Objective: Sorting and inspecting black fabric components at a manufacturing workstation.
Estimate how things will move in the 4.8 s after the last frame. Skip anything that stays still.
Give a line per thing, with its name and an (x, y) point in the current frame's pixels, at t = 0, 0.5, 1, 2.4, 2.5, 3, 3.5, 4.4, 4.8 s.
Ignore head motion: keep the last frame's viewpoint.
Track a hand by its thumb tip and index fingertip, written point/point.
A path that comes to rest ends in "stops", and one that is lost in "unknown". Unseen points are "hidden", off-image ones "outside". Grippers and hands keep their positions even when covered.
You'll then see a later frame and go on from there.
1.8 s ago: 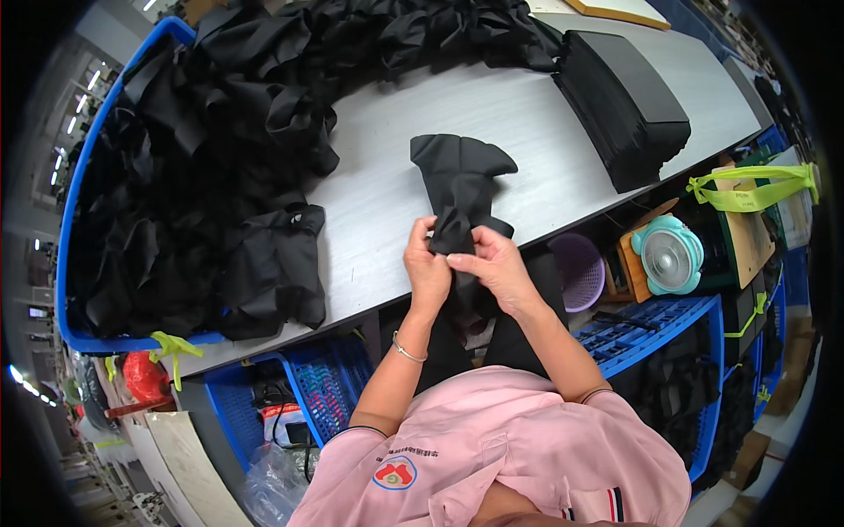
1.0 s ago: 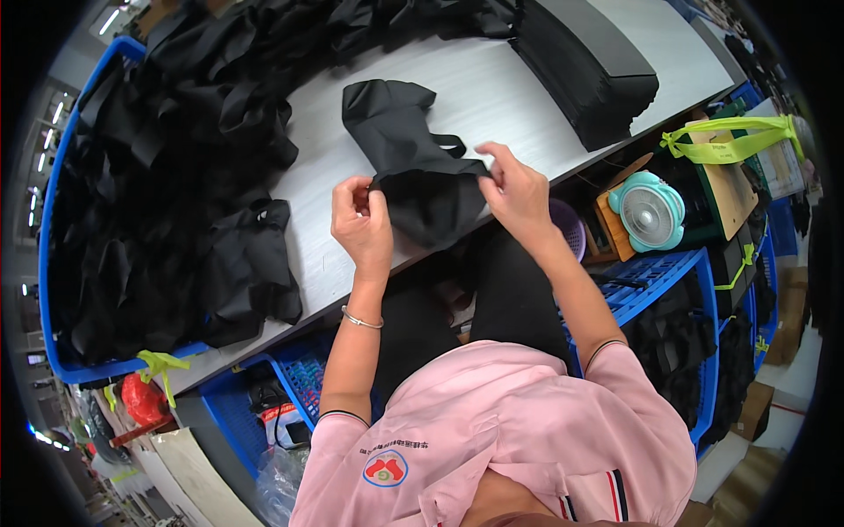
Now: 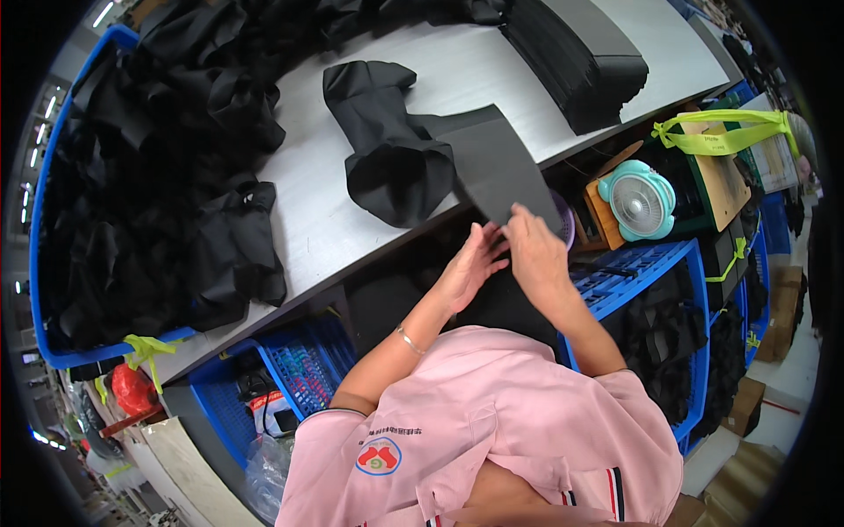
black fabric sleeve with loop: (385, 138) (385, 138) (385, 138) (374, 105) (380, 101) (428, 187) (457, 186) (451, 165) (458, 152)
dark gray foam sheet: (494, 165) (504, 238) (451, 238) (428, 210) (429, 208) (449, 240) (471, 277) hidden hidden
left hand: (474, 223)/(504, 223) (517, 244)/(527, 227) (442, 245)/(432, 224) (364, 163)/(359, 141) (364, 164)/(364, 142) (460, 264)/(488, 252) (441, 264)/(421, 219) (447, 242)/(449, 197) (435, 252)/(430, 205)
right hand: (509, 233)/(516, 226) (535, 297)/(534, 292) (486, 283)/(486, 245) (446, 227)/(446, 196) (443, 219)/(445, 186) (444, 228)/(446, 226) (485, 202)/(465, 186) (481, 184)/(459, 175) (477, 179)/(461, 169)

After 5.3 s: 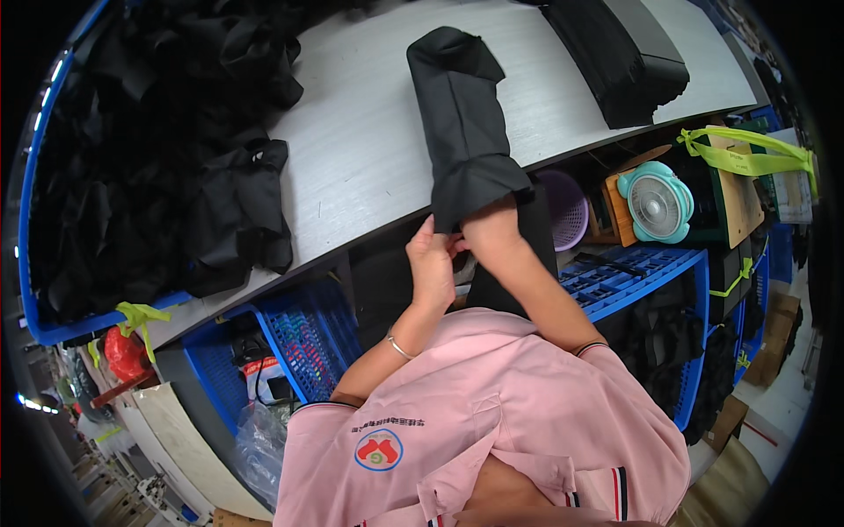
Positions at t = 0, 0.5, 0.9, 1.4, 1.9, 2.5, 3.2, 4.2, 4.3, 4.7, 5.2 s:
black fabric sleeve with loop: (466, 129) (466, 126) (464, 146) (449, 157) (454, 173) (429, 187) (458, 222) (447, 225) (449, 229) (447, 238) (424, 223)
left hand: (447, 225)/(453, 206) (463, 236)/(467, 222) (477, 239)/(477, 227) (397, 191)/(401, 178) (445, 144)/(439, 101) (396, 207)/(396, 195) (396, 235)/(401, 229) (431, 231)/(429, 220) (432, 235)/(430, 224) (431, 242)/(439, 221) (415, 231)/(408, 218)
right hand: (459, 207)/(457, 195) (441, 215)/(442, 204) (440, 216)/(441, 200) (439, 224)/(438, 208) (432, 246)/(431, 227) (447, 279)/(440, 257) (545, 171)/(542, 176) (515, 213)/(498, 199) (507, 214)/(494, 210) (479, 229)/(472, 220) (510, 263)/(500, 231)

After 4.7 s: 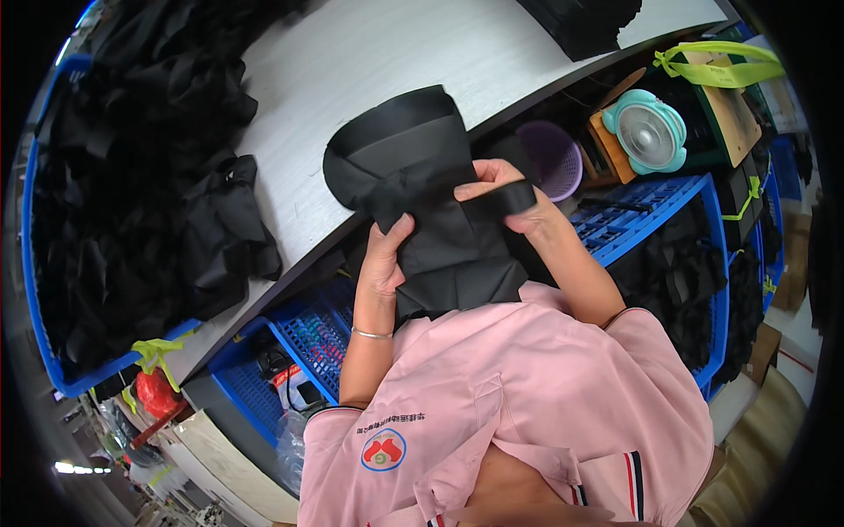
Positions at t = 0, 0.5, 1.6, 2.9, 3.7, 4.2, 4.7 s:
black fabric sleeve with loop: (425, 208) (403, 199) (567, 163) hidden hidden hidden hidden
black fabric sleeve with loop: (228, 221) (228, 221) (228, 221) (228, 221) (334, 112) (407, 116) (406, 100)
left hand: (409, 216)/(416, 193) (394, 208)/(387, 197) (464, 213)/(490, 191) (248, 282)/(218, 298) (362, 197)/(363, 183) (449, 166)/(452, 154) (459, 157)/(449, 130)
right hand: (453, 192)/(446, 185) (495, 220)/(478, 190) (592, 228)/(599, 208) (427, 191)/(411, 182) (389, 191)/(381, 181) (453, 181)/(448, 178) (456, 157)/(445, 138)

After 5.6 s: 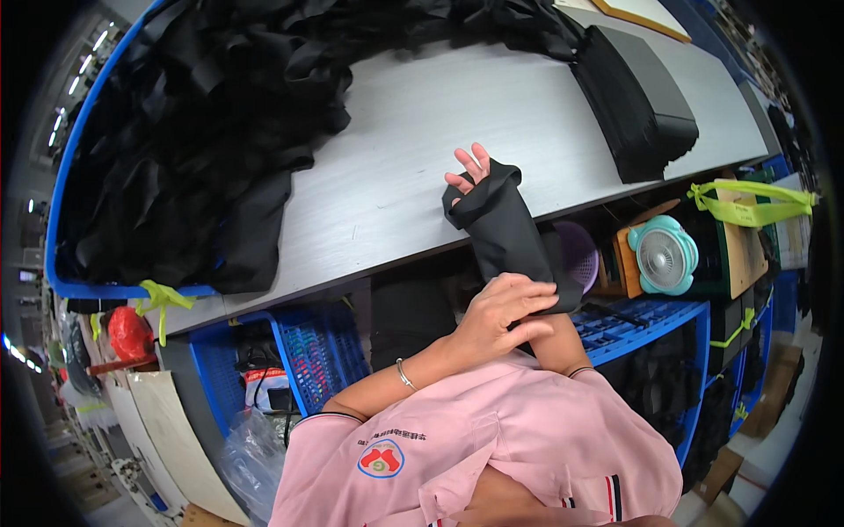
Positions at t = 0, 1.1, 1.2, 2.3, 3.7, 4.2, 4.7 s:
black fabric sleeve with loop: (508, 237) (529, 195) (530, 194) (415, 220) (462, 289) (443, 299) (409, 287)
left hand: (543, 331)/(551, 303) (542, 266)/(517, 222) (532, 259)/(512, 220) (376, 134)/(383, 138) (490, 252)/(491, 221) unknown
right hand: (463, 181)/(471, 149) (533, 176)/(528, 163) (534, 165)/(528, 153) (452, 302)/(437, 285) (458, 267)/(464, 254) (484, 248)/(483, 237) (481, 251)/(485, 227)

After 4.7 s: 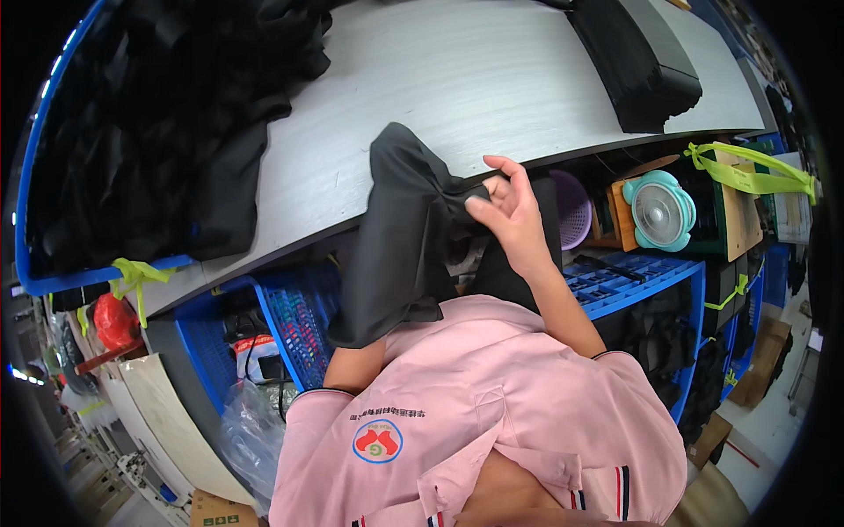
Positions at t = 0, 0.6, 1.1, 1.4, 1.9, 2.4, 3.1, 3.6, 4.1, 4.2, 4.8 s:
black fabric sleeve with loop: (400, 237) (418, 247) (429, 238) (438, 207) (448, 215) (395, 198) (452, 70) (436, 73) (433, 73) (436, 73) (431, 78)
right hand: (477, 195)/(479, 169) (500, 184)/(490, 185) (511, 181)/(492, 180) (539, 133)/(519, 116) (500, 187)/(494, 150) (480, 267)/(492, 250) (518, 121)/(501, 119) (455, 122)/(448, 115) (495, 99)/(498, 93) (495, 99)/(497, 98) (501, 112)/(513, 114)

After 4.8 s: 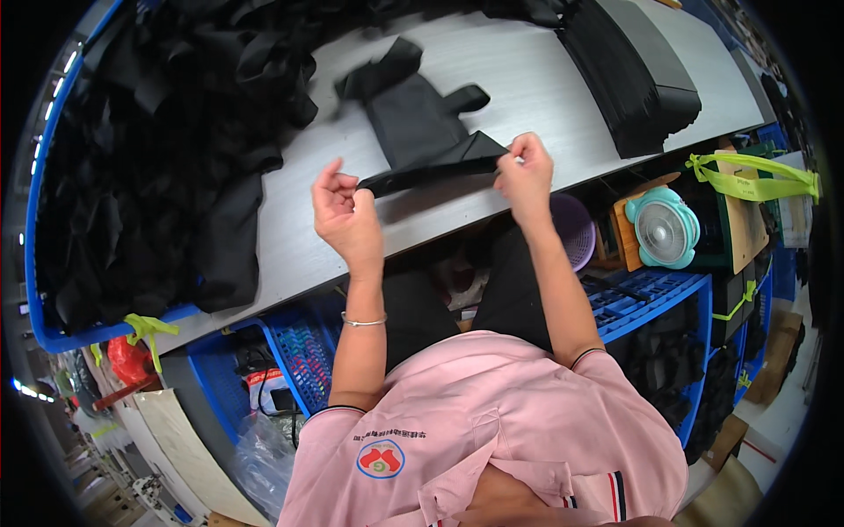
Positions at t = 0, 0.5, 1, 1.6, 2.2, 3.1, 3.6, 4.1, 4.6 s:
black fabric sleeve with loop: (417, 125) (443, 116) (446, 118) (446, 118) (446, 118) (446, 118) (442, 110) (404, 125) (497, 161)
dark gray foam sheet: (653, 42) (653, 42) (653, 42) (646, 38) (556, 231) (490, 260) (488, 235) (467, 216) (504, 267)
left hand: (361, 192)/(340, 161) (409, 164)/(408, 141) (398, 168)/(385, 135) (432, 214)/(423, 190) (518, 236)/(553, 248) (507, 253)/(509, 235) (423, 183)/(426, 153) (426, 206)/(454, 181) (474, 276)/(475, 222)
right hand: (493, 152)/(505, 152) (477, 173)/(487, 162) (597, 87)/(626, 69) (644, 69)/(647, 73) (527, 290)/(532, 283) (513, 332)/(541, 275) (518, 274)/(518, 242) (494, 250)/(486, 212) (518, 199)/(511, 176)

